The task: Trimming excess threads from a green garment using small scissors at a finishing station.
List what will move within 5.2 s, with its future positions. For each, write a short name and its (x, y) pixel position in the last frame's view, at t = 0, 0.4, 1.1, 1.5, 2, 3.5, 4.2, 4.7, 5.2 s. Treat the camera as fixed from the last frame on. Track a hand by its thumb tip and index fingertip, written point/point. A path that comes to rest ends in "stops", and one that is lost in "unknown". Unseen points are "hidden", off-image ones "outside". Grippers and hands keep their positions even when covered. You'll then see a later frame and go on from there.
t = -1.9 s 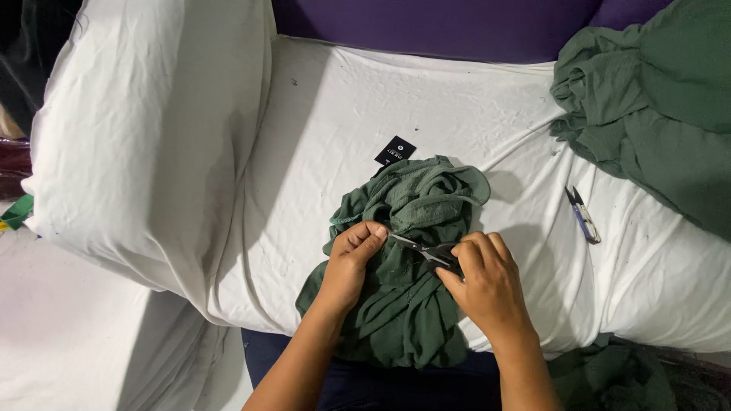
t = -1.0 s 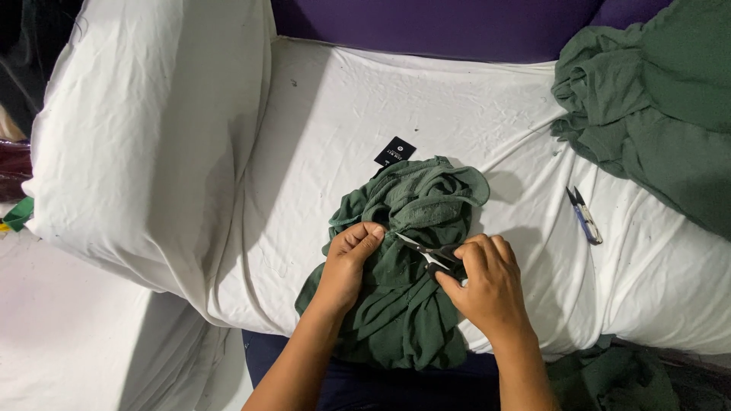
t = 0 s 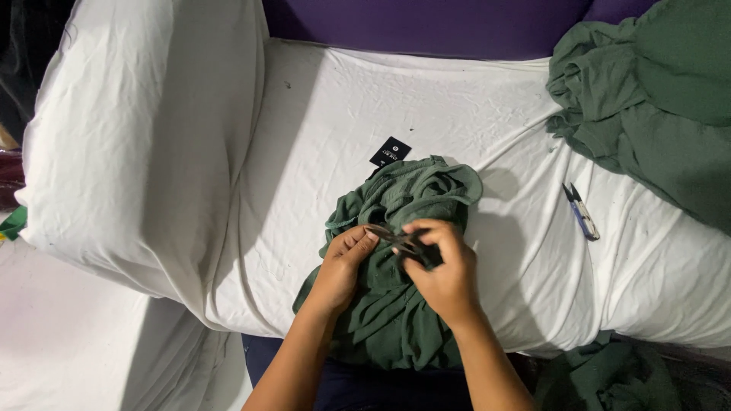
black-handled scissors: (400, 242) (408, 241) (399, 236) (404, 225) (413, 222) (425, 251) (422, 256) (429, 256) (408, 237)
left hand: (377, 227)/(392, 241) (379, 237)/(386, 241) (374, 235)/(383, 242) (383, 238)/(388, 233) (397, 249)/(389, 232) (390, 254)/(389, 235) (389, 248)/(386, 240) (390, 250)/(387, 240) (388, 253)/(388, 237)
right hand: (395, 246)/(420, 250) (391, 241)/(422, 241) (396, 243)/(421, 244) (404, 243)/(419, 241) (403, 239)/(424, 240) (449, 262)/(453, 258) (441, 275)/(455, 261) (430, 273)/(453, 262) (397, 244)/(420, 239)

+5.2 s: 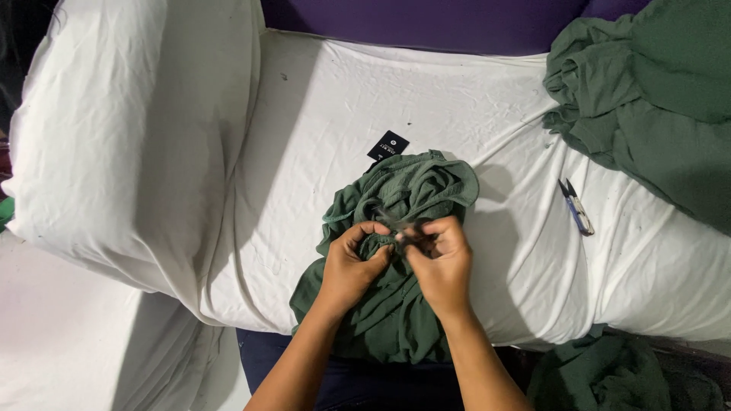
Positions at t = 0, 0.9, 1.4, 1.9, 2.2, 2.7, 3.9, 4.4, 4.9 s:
black-handled scissors: (407, 232) (422, 243) (398, 251) (430, 252) (402, 252) (381, 256) (398, 249) (409, 259) (430, 249)
left hand: (387, 248)/(387, 232) (391, 253)/(387, 233) (385, 249)/(387, 229) (386, 246)/(386, 230) (390, 237)/(391, 232) stops
right hand: (396, 239)/(419, 234) (404, 241)/(426, 244) (395, 246)/(414, 255) (410, 253)/(434, 261) (401, 255)/(420, 258) (395, 245)/(401, 265) (405, 250)/(417, 257) (397, 251)/(423, 258) (414, 249)/(436, 258)

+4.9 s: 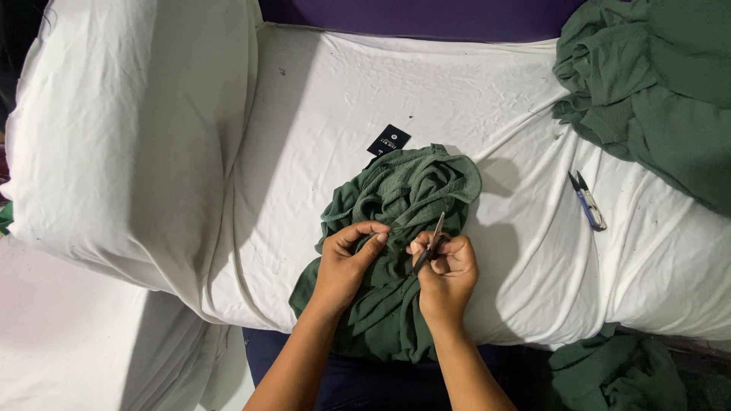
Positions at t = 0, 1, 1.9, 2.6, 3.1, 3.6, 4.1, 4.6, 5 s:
black-handled scissors: (431, 245) (419, 232) (445, 237) (395, 239) (411, 246) (401, 242) (427, 231) (398, 247) (444, 228)
left hand: (386, 233)/(387, 225) (388, 236)/(397, 237) (380, 231)/(392, 234) (394, 242)/(397, 227) (393, 242)/(397, 226) (397, 246)/(401, 228) (389, 248)/(395, 231) (393, 245)/(400, 228) (387, 245)/(393, 232)
right hand: (414, 245)/(437, 254) (407, 239)/(425, 241) (421, 235)/(442, 243) (406, 241)/(415, 243) (404, 247)/(429, 250) (405, 247)/(417, 240) (410, 235)/(434, 239) (402, 237)/(417, 247) (415, 230)/(437, 231)

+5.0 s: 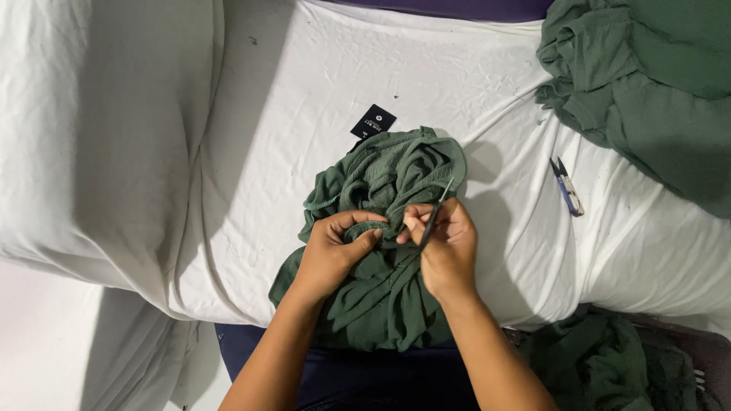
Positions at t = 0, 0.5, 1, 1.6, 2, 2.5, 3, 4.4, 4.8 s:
black-handled scissors: (434, 216) (416, 236) (407, 234) (421, 230) (369, 218) (418, 205) (411, 215) (411, 231) (393, 232)
right hand: (404, 218)/(427, 220) (428, 260)/(443, 238) (420, 248)/(441, 239) (425, 246)/(449, 234) (386, 226)/(399, 217) (399, 210)/(429, 211) (395, 221)/(422, 219) (428, 239)/(443, 238) (407, 248)/(421, 238)

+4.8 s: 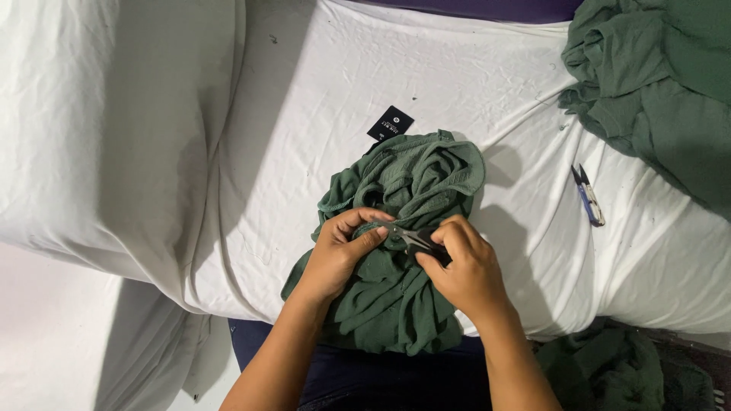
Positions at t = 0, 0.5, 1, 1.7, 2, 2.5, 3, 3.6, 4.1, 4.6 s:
black-handled scissors: (408, 237) (402, 187) (413, 202) (415, 214) (412, 212) (411, 209) (415, 212) (426, 216) (396, 186) (404, 177)
green garment with black tag: (389, 244) (392, 241) (394, 230) (392, 232) stops
left hand: (387, 227)/(393, 215) (392, 176)/(389, 162) (379, 188)/(371, 168) (374, 187)/(371, 174) (373, 185)/(371, 175) (374, 186)/(372, 177) (372, 187)/(370, 177) (372, 186)/(369, 178) (383, 193)/(374, 177) (378, 189)/(376, 174)
right hand: (421, 254)/(436, 245) (399, 205)/(424, 202) (420, 220)/(441, 209) (424, 234)/(444, 225) (423, 233)/(443, 224) (421, 230)/(441, 221) (422, 233)/(441, 224) (417, 225)/(441, 224) (397, 183)/(417, 181) (394, 184)/(421, 178)

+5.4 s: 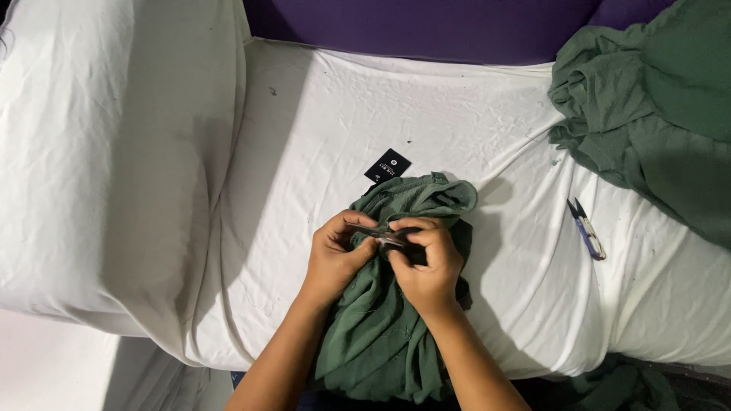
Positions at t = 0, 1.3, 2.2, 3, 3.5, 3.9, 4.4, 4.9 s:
black-handled scissors: (385, 235) (391, 238) (398, 238) (409, 261) (411, 251) (413, 241) (411, 240) (427, 241)
left hand: (380, 240)/(373, 225) (383, 240)/(381, 227) (388, 244)/(385, 225) (370, 231)/(372, 219) (366, 231)/(366, 219) stops
right hand: (391, 232)/(406, 242) (392, 240)/(411, 240) (389, 244)/(412, 242) (421, 281)/(442, 266) (428, 270)/(445, 257) (432, 256)/(446, 242) (433, 249)/(443, 240) (433, 255)/(450, 243)

